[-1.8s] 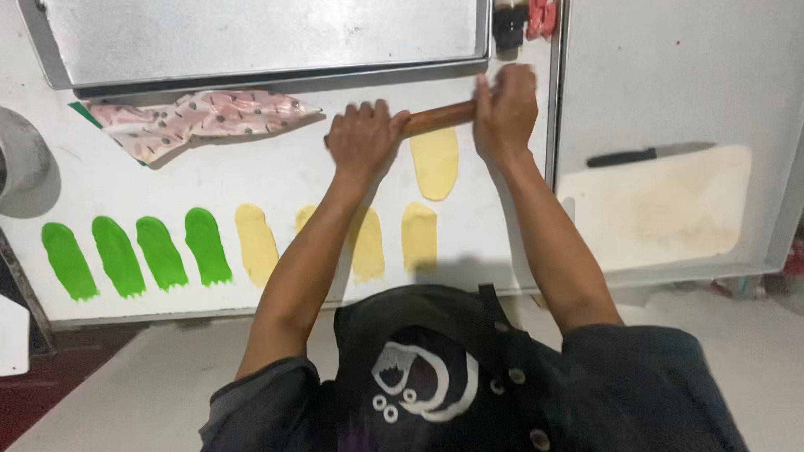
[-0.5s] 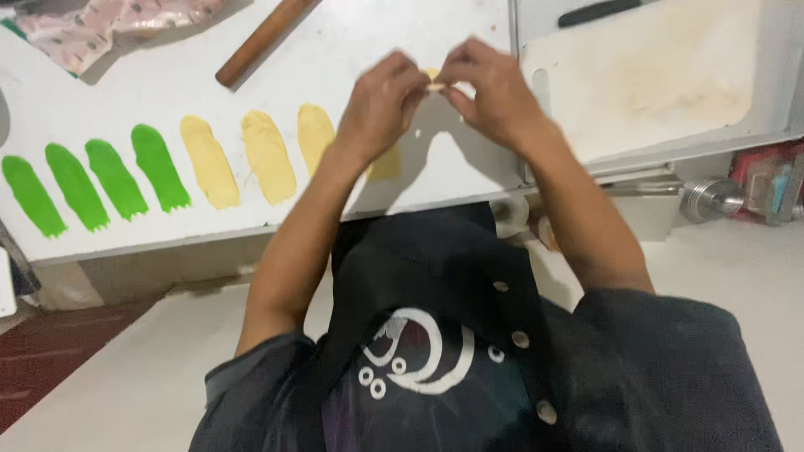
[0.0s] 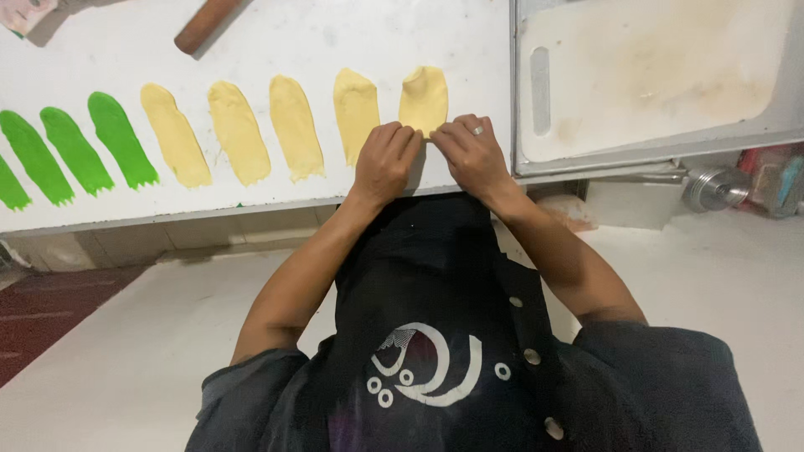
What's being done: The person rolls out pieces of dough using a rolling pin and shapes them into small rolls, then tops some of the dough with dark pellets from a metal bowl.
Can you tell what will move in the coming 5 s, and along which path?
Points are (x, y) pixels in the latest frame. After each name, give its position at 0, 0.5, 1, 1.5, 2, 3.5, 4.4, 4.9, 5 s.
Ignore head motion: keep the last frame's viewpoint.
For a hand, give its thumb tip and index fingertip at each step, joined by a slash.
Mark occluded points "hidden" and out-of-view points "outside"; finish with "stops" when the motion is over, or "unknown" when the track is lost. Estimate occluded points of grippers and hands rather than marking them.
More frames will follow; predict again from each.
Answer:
metal ring pan of dark pellets: outside outside outside outside outside outside (165, 92) (262, 69) (271, 66)
left hand: (418, 140)/(417, 140) (418, 161)/(418, 144) (417, 184)/(426, 155) (422, 91)/(415, 77) (392, 62)/(396, 61) outside (66, 169)/outside (165, 146)/(106, 80) (167, 142)/(123, 73)
right hand: (437, 135)/(433, 138) (430, 161)/(428, 145) (423, 192)/(422, 162) (432, 88)/(415, 64) (432, 57)/(429, 44) (260, 106)/(262, 74) (136, 139)/(142, 127) (210, 121)/(216, 113) (206, 106)/(204, 92)

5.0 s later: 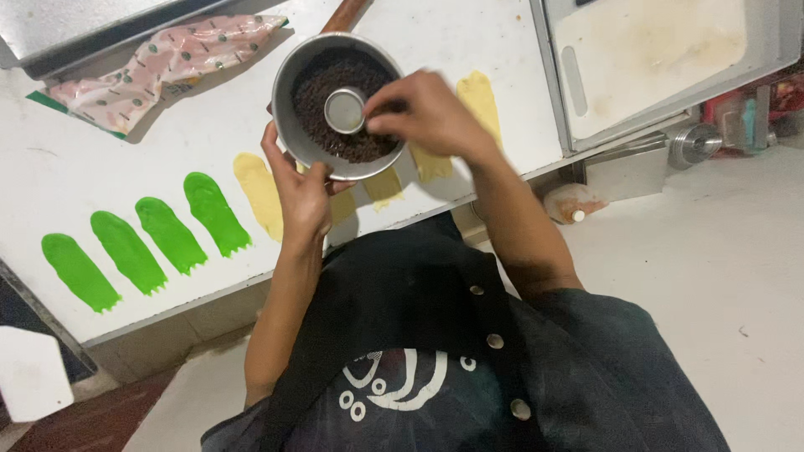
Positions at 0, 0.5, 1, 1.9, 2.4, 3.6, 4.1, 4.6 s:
metal ring pan of dark pellets: (342, 108) (304, 115) (290, 110) (312, 106) (278, 102) (279, 134) (227, 136) (165, 153)
left hand: (322, 169)/(279, 119) (292, 179)/(240, 134) (280, 177)/(224, 132) (300, 171)/(249, 122) (272, 167)/(218, 123) (281, 177)/(221, 139) (226, 184)/(175, 158) (184, 212)/(112, 184)
right hand: (369, 123)/(361, 114) (477, 93)/(482, 92) (489, 80)/(484, 73) (344, 128)/(339, 126) (409, 121)/(414, 118) (325, 159)/(326, 163) (339, 138)/(339, 131) (351, 141)/(352, 143)

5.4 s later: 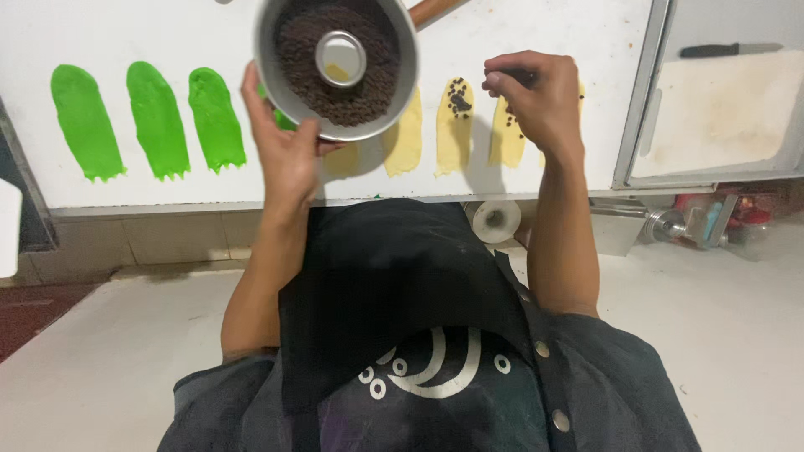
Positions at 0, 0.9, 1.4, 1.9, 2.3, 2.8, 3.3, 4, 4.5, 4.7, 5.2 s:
metal ring pan of dark pellets: (338, 59) (305, 60) (240, 43) (236, 35) (214, 33) (272, 40) (261, 17) outside outside outside outside
left hand: (315, 126)/(258, 62) (286, 118)/(233, 58) (229, 113)/(169, 47) (225, 107)/(162, 37) (215, 106)/(145, 39) (251, 107)/(204, 39) (244, 83)/(188, 10) (147, 32)/outside (133, 45)/outside (103, 40)/outside outside
right hand: (485, 79)/(481, 70) (377, 101)/(378, 90) (411, 110)/(405, 114) (377, 84)/(372, 100) (403, 93)/(396, 87) (307, 111)/(324, 114) (292, 76)/(290, 78) (311, 81)/(311, 74) (333, 82)/(323, 81) (326, 79)/(325, 72) (351, 134)/(346, 128)

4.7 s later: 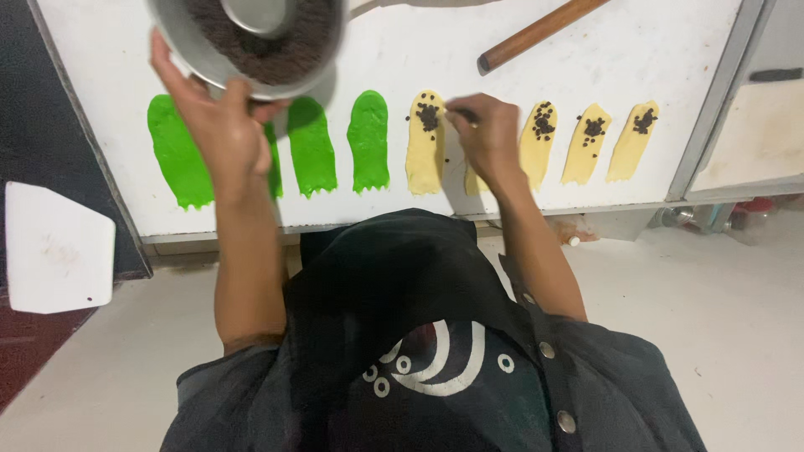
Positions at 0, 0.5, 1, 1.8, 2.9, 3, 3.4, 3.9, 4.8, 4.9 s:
metal ring pan of dark pellets: (254, 28) (186, 7) stops
yellow dough strip: (425, 142) (425, 142) (425, 142) (421, 140) (424, 148) (427, 147) (428, 150) (436, 155) (431, 159) (436, 162)
left hand: (248, 88)/(153, 29) (176, 32)/(82, 9) (400, 108)/(398, 122) (423, 101)/(418, 105) (428, 118)/(438, 112) (426, 109)/(434, 101) (429, 108)/(430, 109) (446, 143)/(447, 139) (419, 137)/(419, 132) (425, 138)/(421, 142)
right hand: (445, 115)/(444, 108) (451, 161)/(449, 157) (437, 136)/(435, 136) (456, 101)/(452, 102) (454, 106)/(448, 103) (454, 107)/(449, 103) (444, 113)/(443, 108) (453, 141)/(453, 137) (453, 142)/(456, 138) (457, 144)/(462, 150)

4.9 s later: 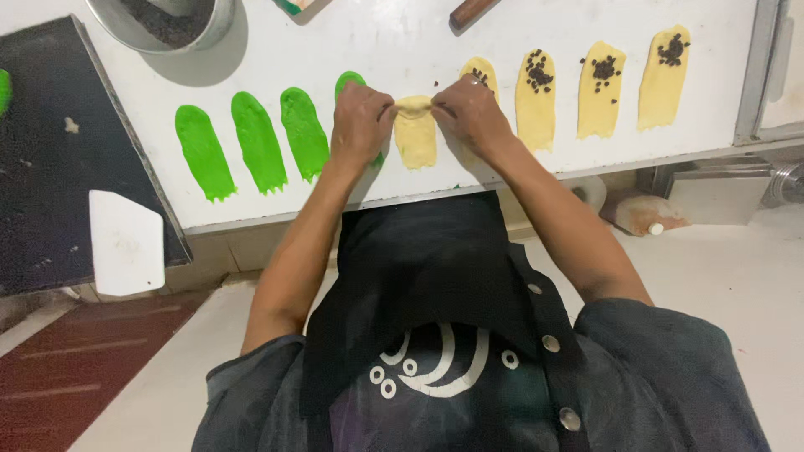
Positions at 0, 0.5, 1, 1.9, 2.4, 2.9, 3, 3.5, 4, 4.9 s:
yellow dough strip: (479, 100) (479, 100) (479, 100) (479, 100) (479, 100) (479, 100) (479, 100) (479, 100) (479, 100) (501, 110)
left hand: (394, 103)/(391, 108) (407, 116)/(405, 123) (388, 100)/(385, 88) (408, 82)/(405, 76) (405, 99)/(401, 100) (408, 112)/(405, 111) (407, 120)/(401, 115) (407, 109)/(403, 100) (431, 86)/(429, 68) (468, 108)/(466, 103)
right hand: (429, 105)/(437, 111) (423, 112)/(421, 108) (471, 87)/(469, 82) (416, 82)/(418, 73) (419, 103)/(424, 99) (422, 108)/(422, 104) (423, 117)/(427, 111) (412, 108)/(416, 98) (501, 67)/(493, 67) (502, 105)/(498, 102)

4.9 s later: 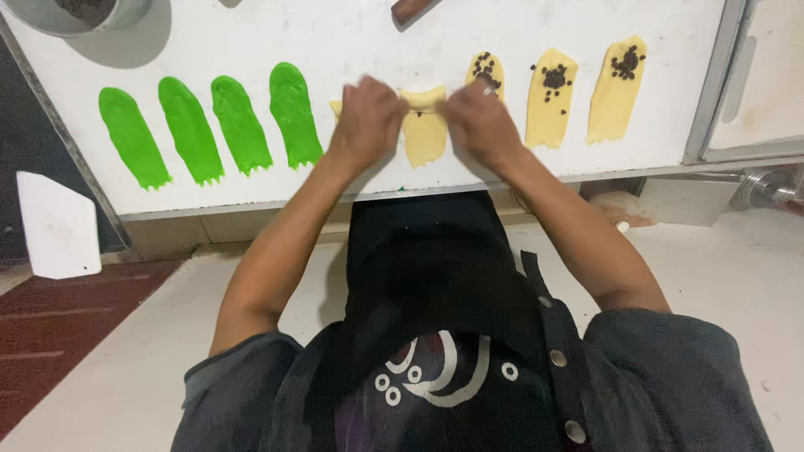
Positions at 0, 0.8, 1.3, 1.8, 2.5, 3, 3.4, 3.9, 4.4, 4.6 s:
yellow dough strip: (423, 126) (421, 118) (422, 116) (433, 123) (579, 133) stops
yellow dough strip: (485, 78) (485, 78) (485, 78) (485, 78) (484, 114) (482, 117) (486, 118) (485, 122) (483, 127) (487, 118)
left hand: (403, 113)/(402, 108) (418, 122)/(418, 118) (413, 85)/(409, 82) (416, 111)/(414, 112) (477, 64)/(481, 69) (482, 79)/(480, 77) (492, 106)/(489, 109) (481, 100)/(472, 98) (467, 103)/(464, 108) (496, 113)/(492, 118)
right hand: (439, 112)/(436, 109) (427, 123)/(427, 118) (425, 87)/(427, 76) (435, 113)/(428, 106) (510, 60)/(498, 65) (500, 79)/(500, 76) (501, 107)/(501, 107) (511, 104)/(506, 109) (510, 106)/(514, 107) (497, 114)/(500, 112)

